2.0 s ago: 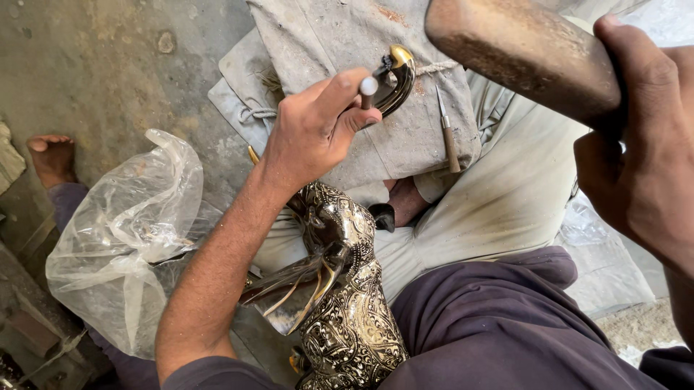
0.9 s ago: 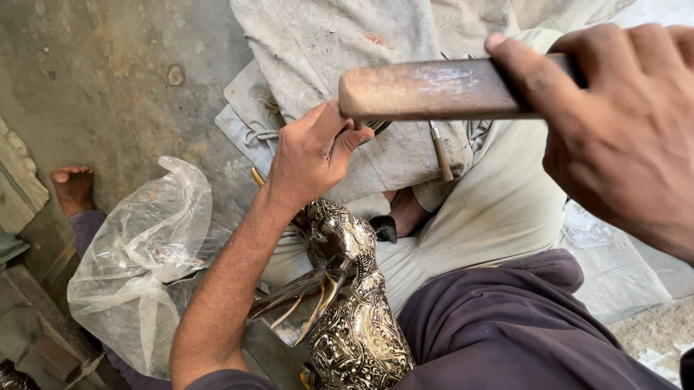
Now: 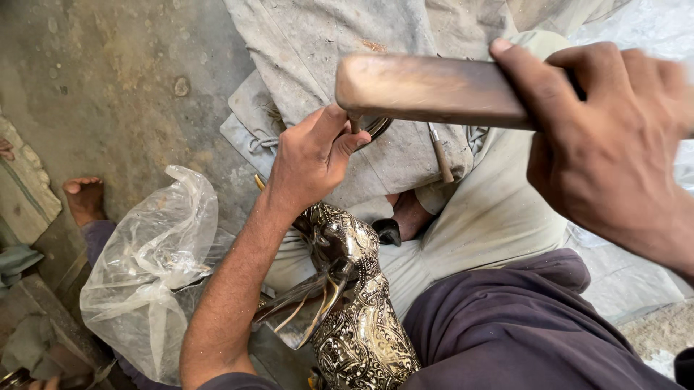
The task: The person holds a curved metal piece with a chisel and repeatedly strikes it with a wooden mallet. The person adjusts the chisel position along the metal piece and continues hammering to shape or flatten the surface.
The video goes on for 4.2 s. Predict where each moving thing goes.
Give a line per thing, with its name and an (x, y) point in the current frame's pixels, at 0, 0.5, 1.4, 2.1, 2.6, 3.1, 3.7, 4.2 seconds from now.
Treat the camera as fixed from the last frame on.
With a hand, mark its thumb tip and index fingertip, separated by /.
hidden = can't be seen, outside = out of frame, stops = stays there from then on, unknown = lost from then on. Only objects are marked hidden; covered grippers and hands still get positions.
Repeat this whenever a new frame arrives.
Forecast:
wooden mallet bar: (510, 95) (518, 74) (485, 71) (513, 68) (494, 110) (466, 110) (498, 96) (498, 99)
round-headed metal chisel: (355, 125) (343, 127) (350, 131) (352, 132) (307, 129) (287, 151) (293, 146) (299, 181)
left hand: (369, 136)/(358, 108) (356, 133)/(345, 111) (362, 142)/(351, 112) (357, 140)/(352, 110) (327, 132)/(317, 114) (306, 156)/(282, 142) (304, 152)/(286, 142) (312, 189)/(293, 167)
right hand: (543, 102)/(505, 47) (565, 92)/(535, 33) (528, 96)/(489, 33) (519, 110)/(502, 48) (524, 143)/(507, 80) (472, 154)/(477, 107) (484, 132)/(497, 94) (484, 128)/(498, 86)

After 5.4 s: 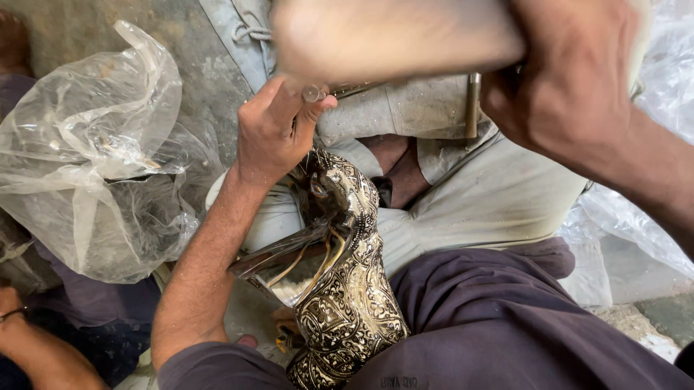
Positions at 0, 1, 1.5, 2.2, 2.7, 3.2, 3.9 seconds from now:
wooden mallet bar: (466, 32) (487, 116) (472, 121) (463, 117) (462, 119) (455, 128) (456, 108)
round-headed metal chisel: (314, 97) hidden hidden hidden hidden hidden (331, 95)
left hand: (341, 89)/(327, 74) (315, 105)/(321, 87) (316, 103)/(324, 82) (328, 98)/(327, 88) (331, 101)/(323, 94) (332, 100)/(324, 91) (324, 102)/(326, 89)
right hand: (529, 58)/(501, 18) (494, 107)/(485, 56) (471, 135)/(479, 73) (464, 141)/(482, 67) (461, 143)/(486, 73) (454, 152)/(474, 82) (464, 137)/(473, 82)

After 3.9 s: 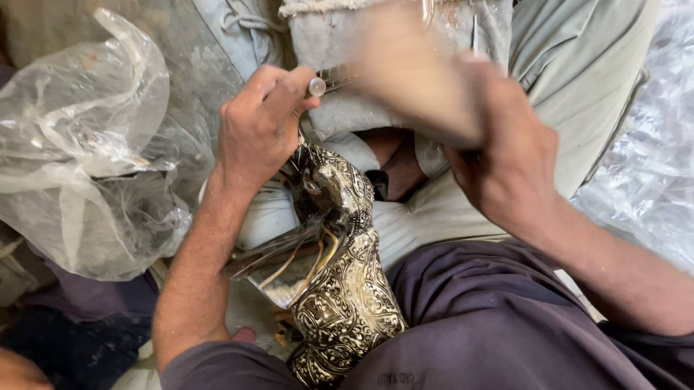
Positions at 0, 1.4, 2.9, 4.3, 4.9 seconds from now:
wooden mallet bar: (445, 97) (479, 90) (437, 34) (434, 19) outside
round-headed metal chisel: (316, 89) (315, 88) (282, 97) (265, 104) (265, 97)
left hand: (309, 96)/(309, 83) (295, 98)/(304, 78) (300, 104)/(279, 86) (286, 107)/(259, 85) (283, 106)/(257, 87)
right hand: (455, 127)/(459, 69) (451, 120)/(447, 77) (481, 81)/(455, 14) (508, 56)/outside (444, 27)/outside

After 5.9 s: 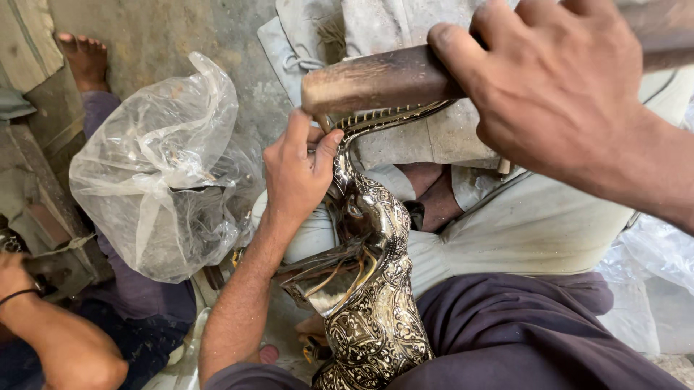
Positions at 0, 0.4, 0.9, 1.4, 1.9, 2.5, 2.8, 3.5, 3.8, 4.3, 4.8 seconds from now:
wooden mallet bar: (477, 65) (477, 65) (425, 58) (417, 50) (450, 69) (443, 49) (487, 83) (476, 90) (459, 85) (463, 87) (469, 120)
round-headed metal chisel: (325, 124) (326, 128) (323, 122) (319, 123) (311, 123) (326, 116) (327, 125) (332, 124) stops
left hand: (337, 131)/(317, 114) (339, 134)/(320, 115) (336, 137)/(319, 114) (334, 140)/(318, 120) (328, 140)/(311, 123) (340, 139)/(321, 116) stops
right hand: (483, 80)/(450, 28) (481, 86)/(447, 29) (470, 87)/(440, 31) (461, 77)/(441, 27) (491, 89)/(454, 30) (503, 73)/(464, 18) (489, 95)/(455, 37) (513, 121)/(480, 47) (492, 124)/(475, 46) (493, 130)/(469, 55) (497, 127)/(466, 72)

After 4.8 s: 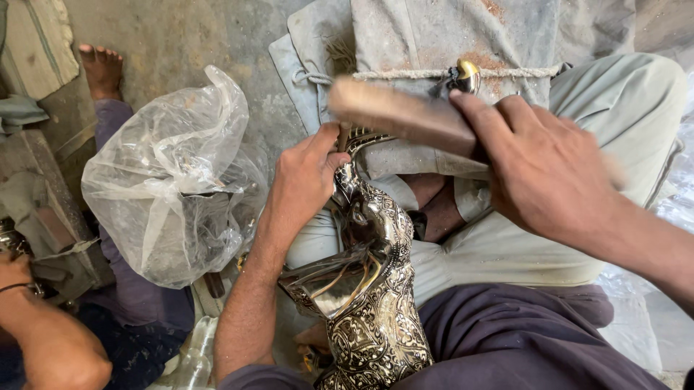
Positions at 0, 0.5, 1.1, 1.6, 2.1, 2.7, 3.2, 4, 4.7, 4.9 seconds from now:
wooden mallet bar: (472, 135) (475, 133) (477, 116) (470, 116) (477, 132) (503, 136) (471, 174) (466, 190) (495, 138) (469, 105)
round-headed metal chisel: (344, 138) (333, 132) (346, 128) (347, 129) (351, 134) (352, 141) (363, 141) (358, 151) (318, 135) (326, 133)
left hand: (345, 155)/(338, 130) (344, 147)/(332, 120) (353, 149)/(338, 125) (354, 152)/(342, 123) (355, 151)/(346, 120) (356, 157)/(350, 128) (354, 157)/(357, 131) (343, 159)/(359, 136) (334, 151)/(313, 135) (338, 151)/(316, 136)
right hand: (498, 142)/(469, 91) (498, 161)/(479, 94) (500, 140)/(471, 77) (494, 145)/(470, 75) (498, 156)/(474, 89) (496, 175)/(506, 94) (492, 203)/(477, 136) (480, 218)/(474, 148) (508, 175)/(507, 107) (492, 146)/(482, 65)

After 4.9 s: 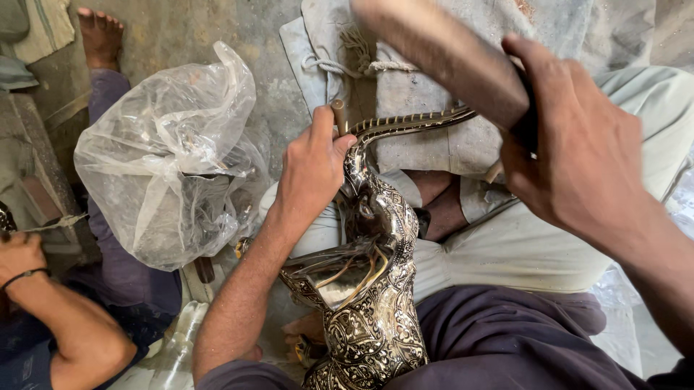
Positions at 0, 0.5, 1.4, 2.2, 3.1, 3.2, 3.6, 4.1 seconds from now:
wooden mallet bar: (499, 97) (492, 146) (513, 156) (498, 170) (496, 175) (481, 180) (494, 166) (560, 133)
round-headed metal chisel: (342, 119) (337, 114) (383, 126) (382, 135) (384, 135) (382, 135) (367, 125) (373, 123)
left hand: (352, 139)/(331, 122) (355, 133)/(340, 105) (372, 144)/(378, 118) (358, 144)/(381, 119) (363, 144)/(380, 122) (363, 143)/(380, 124) (363, 135)/(367, 111) (371, 143)/(371, 112)
right hand: (516, 141)/(519, 56) (508, 175)/(505, 108) (507, 195)/(519, 124) (505, 202)/(526, 137) (497, 220)/(514, 147) (500, 222)/(509, 150) (515, 210)/(519, 146) (515, 182)/(550, 118)

